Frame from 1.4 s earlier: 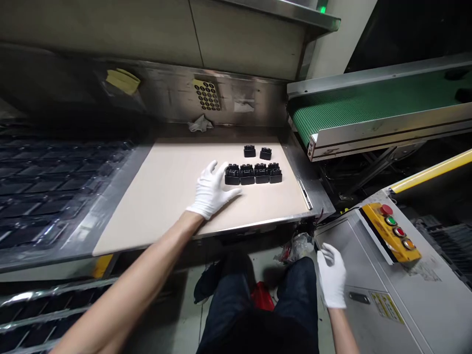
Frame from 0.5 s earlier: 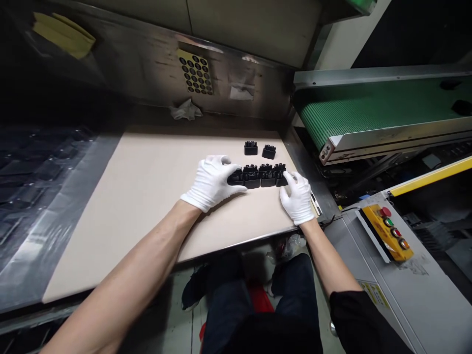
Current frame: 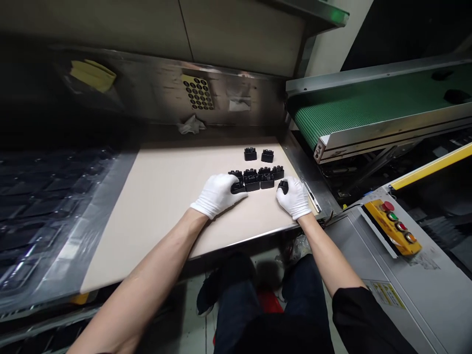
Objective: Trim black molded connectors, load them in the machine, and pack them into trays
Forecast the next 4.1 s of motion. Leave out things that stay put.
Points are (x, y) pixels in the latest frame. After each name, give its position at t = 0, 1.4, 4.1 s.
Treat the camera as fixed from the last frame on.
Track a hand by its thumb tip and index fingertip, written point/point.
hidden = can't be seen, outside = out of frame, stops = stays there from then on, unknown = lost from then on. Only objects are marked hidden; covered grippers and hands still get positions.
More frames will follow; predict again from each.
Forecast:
black molded connector: (283, 186) (280, 174) hidden
left hand: (245, 193)/(237, 185) (239, 196)/(234, 184) (280, 228)/(272, 189)
right hand: (282, 188)/(282, 183) (284, 186)/(275, 174) (273, 175)/(274, 170)

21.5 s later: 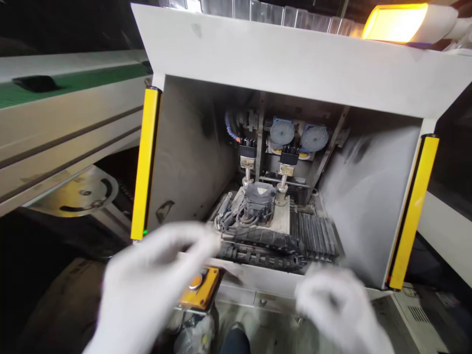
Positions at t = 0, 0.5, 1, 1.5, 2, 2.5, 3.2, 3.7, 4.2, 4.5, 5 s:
black molded connector: (248, 149) (249, 143) (247, 142) (241, 132) outside hidden hidden hidden hidden hidden hidden
black molded connector: (289, 156) (290, 149) (288, 150) (289, 152) outside hidden hidden hidden hidden hidden hidden
black molded connector: hidden hidden hidden hidden hidden hidden hidden hidden hidden outside (249, 142)
black molded connector: hidden hidden hidden hidden hidden hidden hidden hidden hidden (293, 321) (288, 150)
left hand: (218, 243)/(220, 241) (263, 157)/(259, 152) (262, 156)/(259, 150) (258, 136)/(256, 133) outside unknown
right hand: (292, 284)/(287, 284) (272, 156)/(278, 153) stops

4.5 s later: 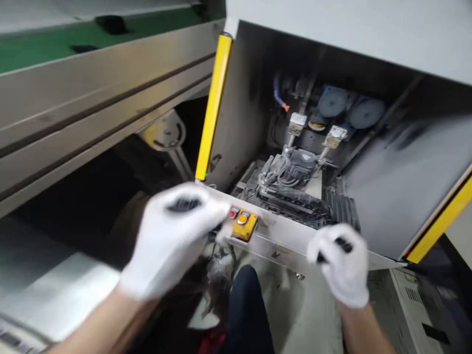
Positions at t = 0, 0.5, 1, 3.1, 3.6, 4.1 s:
black molded connector: (197, 280) (300, 110) (299, 106) hidden hidden hidden
black molded connector: (336, 249) (336, 123) (342, 120) hidden hidden hidden
right hand: (290, 265)/(300, 280) (323, 109)/(330, 118) (327, 110)/(331, 120) unknown

